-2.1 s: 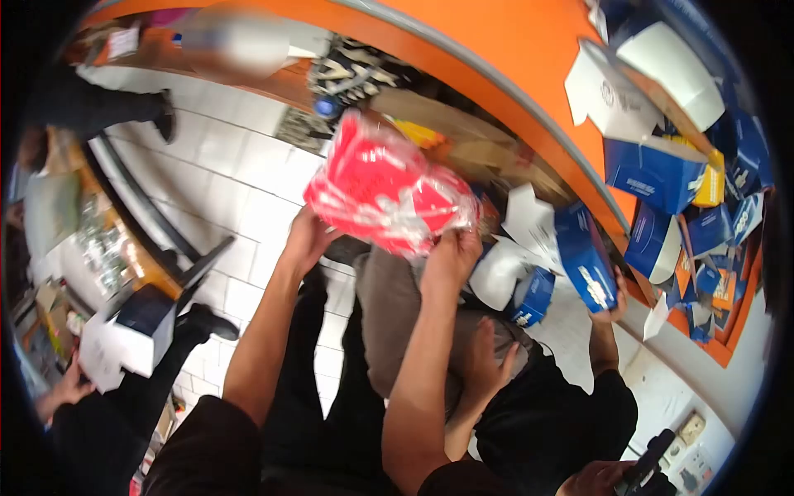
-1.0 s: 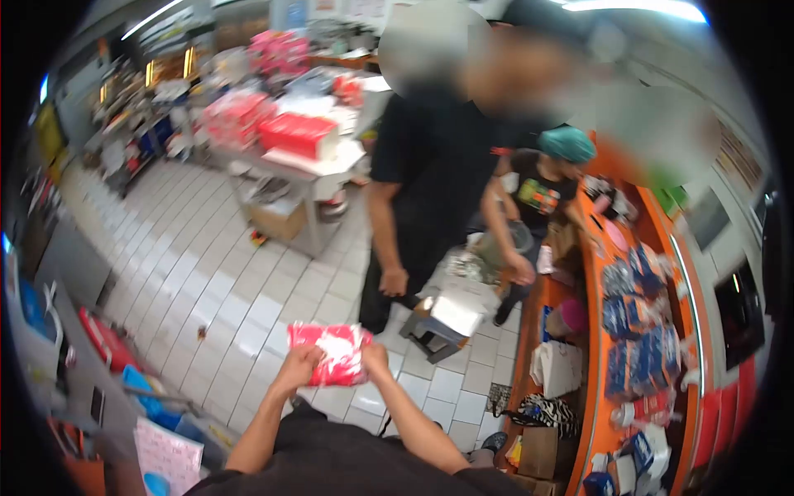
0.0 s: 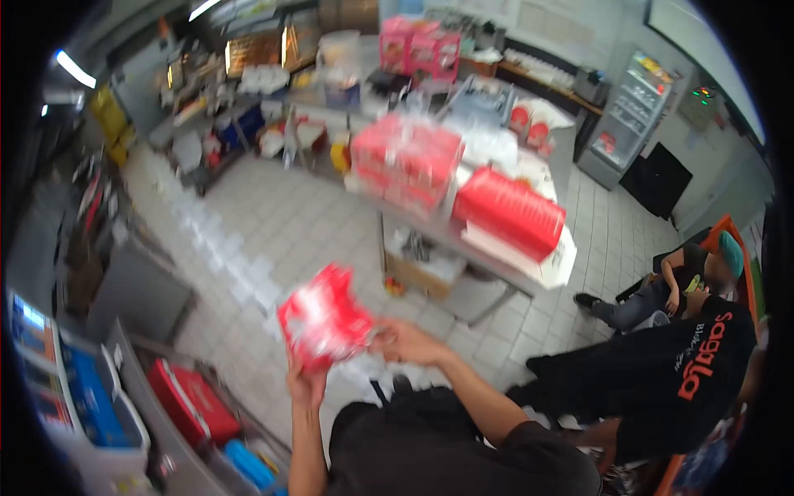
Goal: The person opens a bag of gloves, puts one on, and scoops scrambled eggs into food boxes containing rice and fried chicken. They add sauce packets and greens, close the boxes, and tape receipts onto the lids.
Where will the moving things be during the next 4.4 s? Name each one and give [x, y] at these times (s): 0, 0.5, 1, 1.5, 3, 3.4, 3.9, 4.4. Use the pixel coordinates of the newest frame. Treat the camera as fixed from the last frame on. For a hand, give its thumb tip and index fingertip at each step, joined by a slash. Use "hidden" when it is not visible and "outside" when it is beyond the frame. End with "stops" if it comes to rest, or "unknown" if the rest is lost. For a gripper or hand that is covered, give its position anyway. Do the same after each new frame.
red plastic glove packet: [325, 319] [293, 253] [320, 131] [302, 119] [374, 180] [381, 188] [358, 208] [327, 168]
bundle of red plastic packets: hidden hidden hidden hidden [390, 186] [394, 193] [432, 220] hidden
left hand: [296, 357]/[297, 330] [313, 228]/[334, 232] [304, 141]/[322, 139] [287, 130]/[306, 127] [365, 178]/[378, 188] [386, 181]/[392, 194] [435, 199]/[436, 202] [335, 169]/[337, 179]
right hand: [371, 349]/[362, 328] [407, 213]/[414, 218] [433, 352]/[428, 349] [330, 67]/[336, 68] [379, 177]/[382, 182] [381, 191]/[382, 194] [353, 203]/[351, 210] [325, 161]/[326, 175]

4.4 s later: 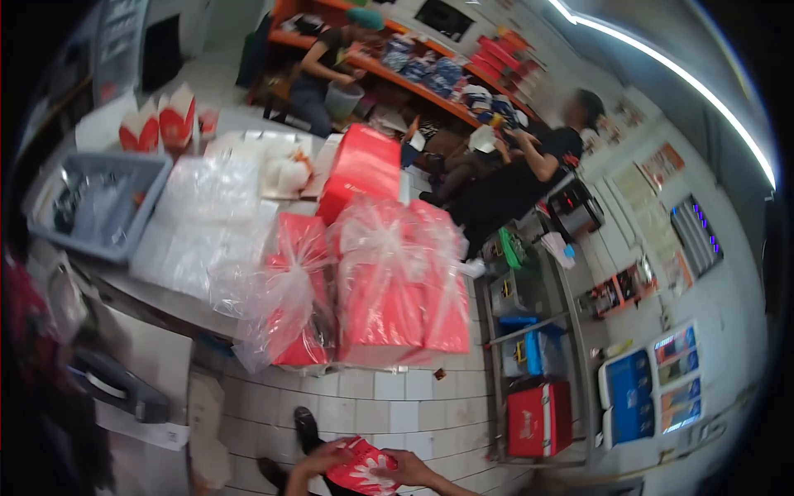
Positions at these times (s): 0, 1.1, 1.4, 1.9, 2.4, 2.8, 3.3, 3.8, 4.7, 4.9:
red plastic glove packet: [362, 467] outside [401, 493] [422, 467] [425, 457] outside outside outside outside [146, 477]
left hand: [354, 456]/[358, 446] outside/[453, 483] [444, 492]/[434, 469] [465, 494]/[457, 473] [476, 494]/[464, 488] outside unknown
right hand: [372, 470]/[376, 459] [452, 495]/[461, 472] [467, 460]/[469, 446] [491, 483]/[522, 425] outside/[463, 462] outside outside unknown

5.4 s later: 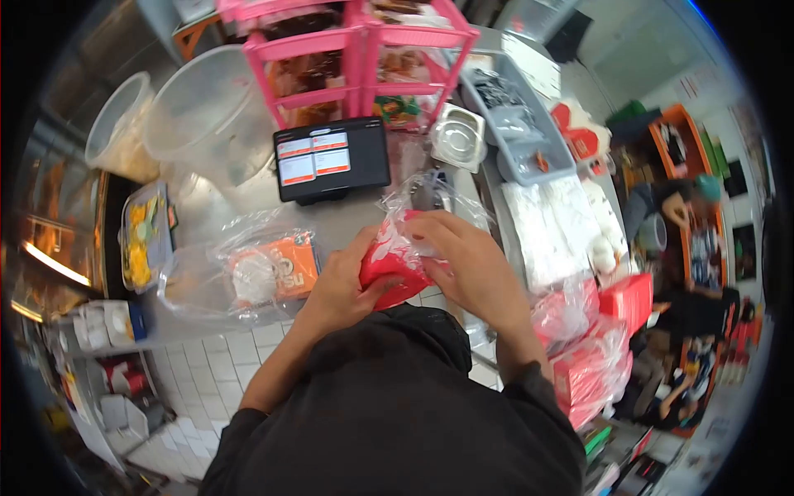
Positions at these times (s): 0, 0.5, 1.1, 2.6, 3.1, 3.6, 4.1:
red plastic glove packet: [397, 260] [454, 157] [513, 96] stops
wad of white disposable gloves: [523, 197] [586, 181] [524, 162] [529, 157] stops
clear plastic glove: hidden hidden hidden [558, 131] [565, 131] [192, 300] [183, 289]
left hand: [396, 278]/[386, 225] [473, 150]/[468, 105] [520, 99]/[516, 74] [403, 235]/[404, 206] [388, 259]/[387, 233] [166, 291]/[162, 280] [161, 314]/[145, 293]
right hand: [423, 264]/[419, 223] [607, 180]/[605, 180] [526, 158]/[525, 149] [578, 122]/[581, 125] [573, 139]/[568, 124] [209, 296]/[207, 290] [221, 305]/[219, 305]

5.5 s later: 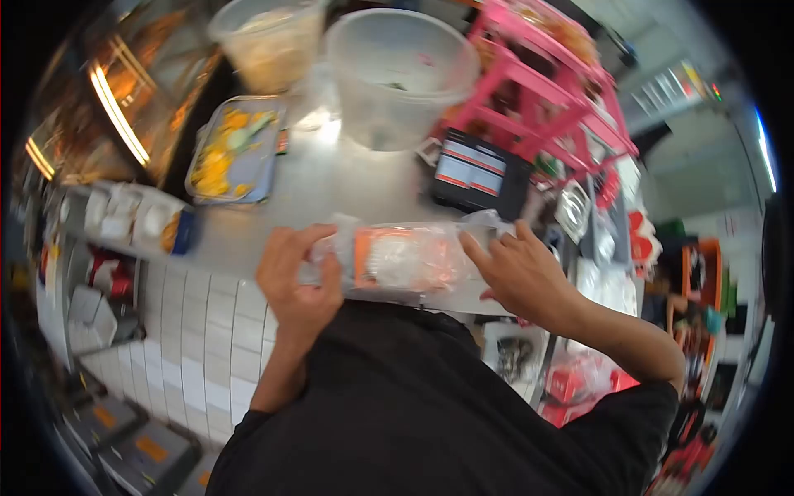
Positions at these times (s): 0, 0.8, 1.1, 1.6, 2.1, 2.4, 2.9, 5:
clear plastic bag with food boxes: [399, 258] [425, 257] [414, 252] [360, 252] [400, 261] [403, 257] [414, 246] [397, 216]
left hand: [324, 248]/[330, 234] [371, 244]/[379, 200] [318, 260]/[346, 215] [332, 258]/[338, 216] [324, 253]/[337, 212] [336, 253]/[351, 201] [362, 247]/[374, 218] [342, 231]/[336, 230]
right hand: [480, 290]/[465, 241] [368, 261]/[369, 229] [354, 227]/[365, 213] [289, 229]/[281, 221] [362, 260]/[345, 232] [468, 287]/[471, 270] [435, 279]/[434, 269] [321, 220]/[322, 213]

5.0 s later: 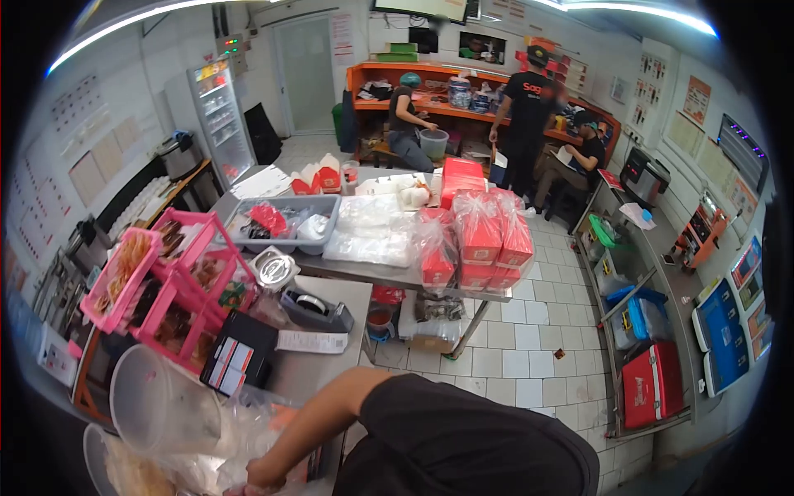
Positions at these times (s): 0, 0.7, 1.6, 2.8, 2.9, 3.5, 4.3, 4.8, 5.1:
clear plastic bag with food boxes: [267, 436] [281, 454] [288, 443] [301, 436] [302, 436] [284, 431] stops
left hand: [257, 490]/[257, 493] [249, 493]/[242, 495] [249, 465]/[256, 458] [279, 428]/[260, 418] [287, 430]/[264, 418] [240, 463]/[240, 443] [287, 435]/[286, 418] [275, 448]/[276, 435] [269, 460]/[269, 454]
right hand: [271, 492]/[266, 489] [282, 460]/[265, 454] [260, 410]/[268, 416] [250, 440]/[271, 432] [241, 398]/[268, 403] [247, 484]/[235, 450] [220, 470]/[246, 485] outside [242, 305]/[238, 297]

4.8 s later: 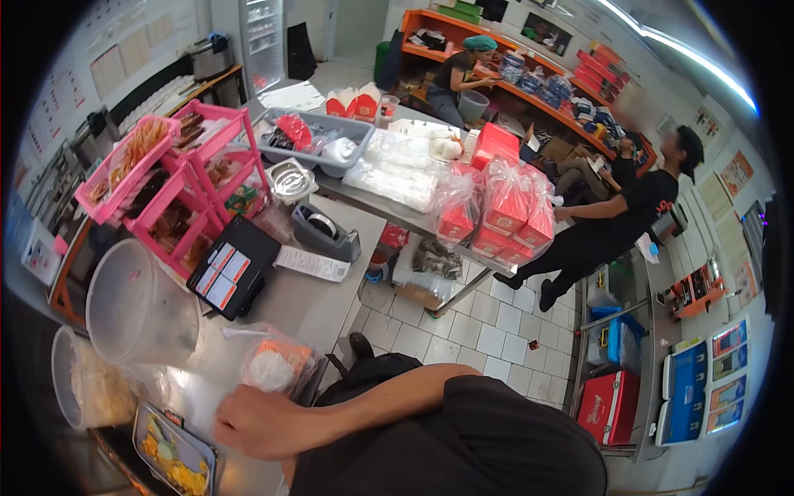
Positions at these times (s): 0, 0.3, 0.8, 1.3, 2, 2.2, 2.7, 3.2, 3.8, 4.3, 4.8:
clear plastic bag with food boxes: [275, 365] [268, 358] [245, 373] [249, 379] [251, 372] [254, 372] [249, 375] [244, 384] [247, 374] [252, 380] [250, 383]
left hand: [253, 371]/[255, 356] [245, 383]/[246, 376] [210, 400]/[212, 388] [227, 397]/[191, 400] [214, 391]/[221, 382] [221, 385]/[219, 377] [218, 378]/[201, 370] [205, 392]/[215, 383] [204, 389]/[215, 381] [216, 381]/[220, 377] [214, 367]/[214, 366]
right hand: [224, 446]/[243, 444] [286, 203]/[281, 194] [242, 321]/[236, 318] [259, 320]/[257, 329] [253, 356]/[232, 310] [246, 364]/[221, 342] [233, 334]/[230, 343] [229, 370]/[206, 343] [264, 375]/[222, 357] [217, 338]/[204, 343] [235, 380]/[216, 351]

